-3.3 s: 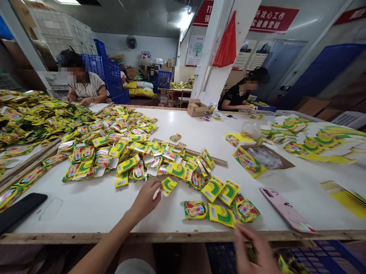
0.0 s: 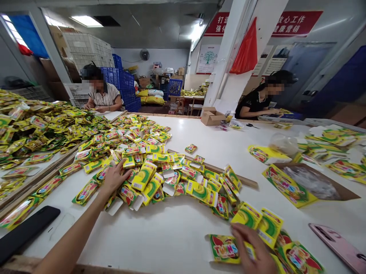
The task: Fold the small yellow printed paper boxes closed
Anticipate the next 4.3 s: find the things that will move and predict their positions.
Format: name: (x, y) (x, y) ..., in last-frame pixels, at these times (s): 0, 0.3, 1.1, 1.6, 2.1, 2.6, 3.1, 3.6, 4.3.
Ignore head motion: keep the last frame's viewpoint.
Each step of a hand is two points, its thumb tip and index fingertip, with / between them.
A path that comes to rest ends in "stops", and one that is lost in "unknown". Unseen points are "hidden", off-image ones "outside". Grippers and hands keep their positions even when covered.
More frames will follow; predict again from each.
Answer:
small yellow printed paper box: hidden hidden (199, 258) (194, 262) (194, 261) (193, 263) (192, 264) hidden hidden
small yellow printed paper box: hidden hidden (169, 254) (156, 251) (156, 251) (156, 251) (156, 251) (171, 243) (200, 265)
small yellow printed paper box: (144, 176) (152, 197) (146, 202) stops
left hand: (131, 169)/(125, 159) (142, 186)/(139, 172) (172, 256)/(168, 226) (192, 256)/(189, 239) (189, 248)/(190, 233) (191, 243)/(191, 238) (190, 249)/(193, 246) (166, 252)/(168, 224) outside/(187, 239)
right hand: (235, 234)/(234, 228) (178, 221)/(177, 210) (201, 245)/(197, 249) (204, 248)/(200, 239) (202, 238)/(198, 231) (200, 243)/(196, 239) (198, 249)/(194, 244) unknown

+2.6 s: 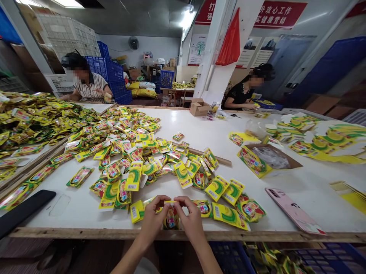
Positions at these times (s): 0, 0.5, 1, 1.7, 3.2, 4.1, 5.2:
small yellow printed paper box: (142, 210) (142, 210) (155, 205) (174, 213) (170, 208) (165, 209) (162, 212)
left hand: (170, 203)/(171, 200) (169, 207)/(172, 205) (152, 214)/(154, 194) (169, 226)/(167, 200) (162, 207)/(159, 209) (162, 209)/(156, 212) (162, 209)/(160, 195)

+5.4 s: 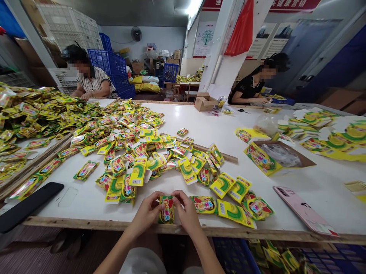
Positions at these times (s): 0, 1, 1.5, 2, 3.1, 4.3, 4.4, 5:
small yellow printed paper box: (166, 209) (167, 209) (177, 209) hidden hidden hidden hidden hidden
small yellow printed paper box: (138, 171) (138, 171) (138, 171) (132, 170) (166, 210) hidden hidden hidden
small yellow printed paper box: (129, 188) (129, 188) (129, 188) (129, 188) (129, 188) (128, 195) (131, 195) (162, 209)
left hand: (168, 204)/(169, 198) (167, 192)/(168, 192) (161, 194)/(162, 184) (140, 171)/(140, 166) (165, 199)/(168, 198) (129, 195)/(123, 183) (132, 195)/(127, 185) (160, 199)/(160, 192)
right hand: (173, 197)/(171, 196) (171, 191)/(171, 194) (186, 203)/(184, 200) (234, 215)/(236, 210) (171, 200)/(168, 197) unknown

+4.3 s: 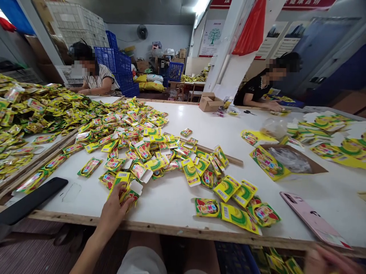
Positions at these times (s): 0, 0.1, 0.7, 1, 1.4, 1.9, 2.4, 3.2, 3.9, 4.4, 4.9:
small yellow printed paper box: (131, 194) (133, 195) (164, 211) (164, 208) (164, 211) (167, 213) hidden hidden hidden hidden hidden
small yellow printed paper box: (140, 171) (140, 171) (140, 171) (140, 171) (140, 171) (140, 171) (137, 175) (169, 202) (168, 212) (167, 212) (274, 221)
left hand: (132, 195)/(126, 182) (135, 195)/(129, 184) (163, 200)/(163, 192) (161, 196)/(161, 190) (165, 194)/(166, 192) (161, 198)/(165, 196) (141, 176)/(144, 169) (166, 199)/(165, 187) (167, 201)/(170, 199) (167, 197)/(169, 195) (144, 179)/(145, 168)

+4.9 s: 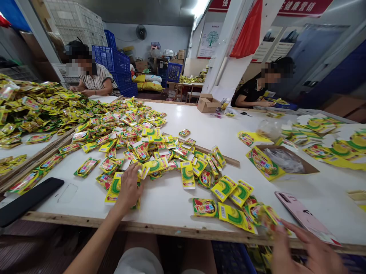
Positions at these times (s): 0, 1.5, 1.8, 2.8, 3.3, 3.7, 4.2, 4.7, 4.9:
small yellow printed paper box: (269, 218) (292, 214) (292, 214) (292, 214) (282, 209) hidden hidden hidden hidden
small yellow printed paper box: (139, 170) (167, 212) (168, 213) (291, 253) hidden hidden hidden hidden hidden
small yellow printed paper box: (157, 165) (157, 165) (157, 165) (157, 165) (157, 165) (170, 189) (180, 198) (169, 210) (169, 211)
left hand: (142, 179)/(143, 168) (166, 199)/(167, 196) (166, 199)/(168, 198) (172, 217)/(171, 200) (161, 202)/(160, 191) (168, 190)/(157, 177) (172, 211)/(173, 198) (168, 202)/(169, 196) (165, 197)/(167, 191)
right hand: (271, 225)/(275, 219) (172, 196)/(170, 198) (173, 197)/(171, 199) (291, 245)/(291, 240) (283, 213)/(289, 205) unknown

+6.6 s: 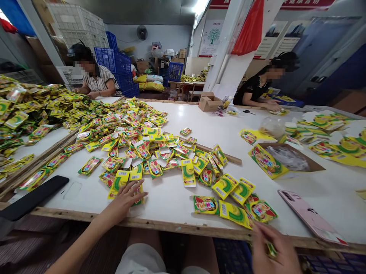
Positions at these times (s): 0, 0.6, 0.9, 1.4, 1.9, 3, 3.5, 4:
small yellow printed paper box: (136, 196) (164, 208) stops
left hand: (124, 201)/(146, 194) (164, 203)/(162, 194) (162, 196)/(165, 194) (163, 195)/(165, 193) (164, 197)/(165, 194) (164, 198)/(164, 193) (164, 199)/(164, 195) (165, 201)/(166, 196)
right hand: (257, 229)/(257, 225) (172, 200)/(172, 192) (171, 196)/(167, 195) (169, 195)/(167, 195) (170, 194)/(168, 193) (173, 195)/(174, 196) (172, 191)/(175, 198) (172, 192)/(176, 200)

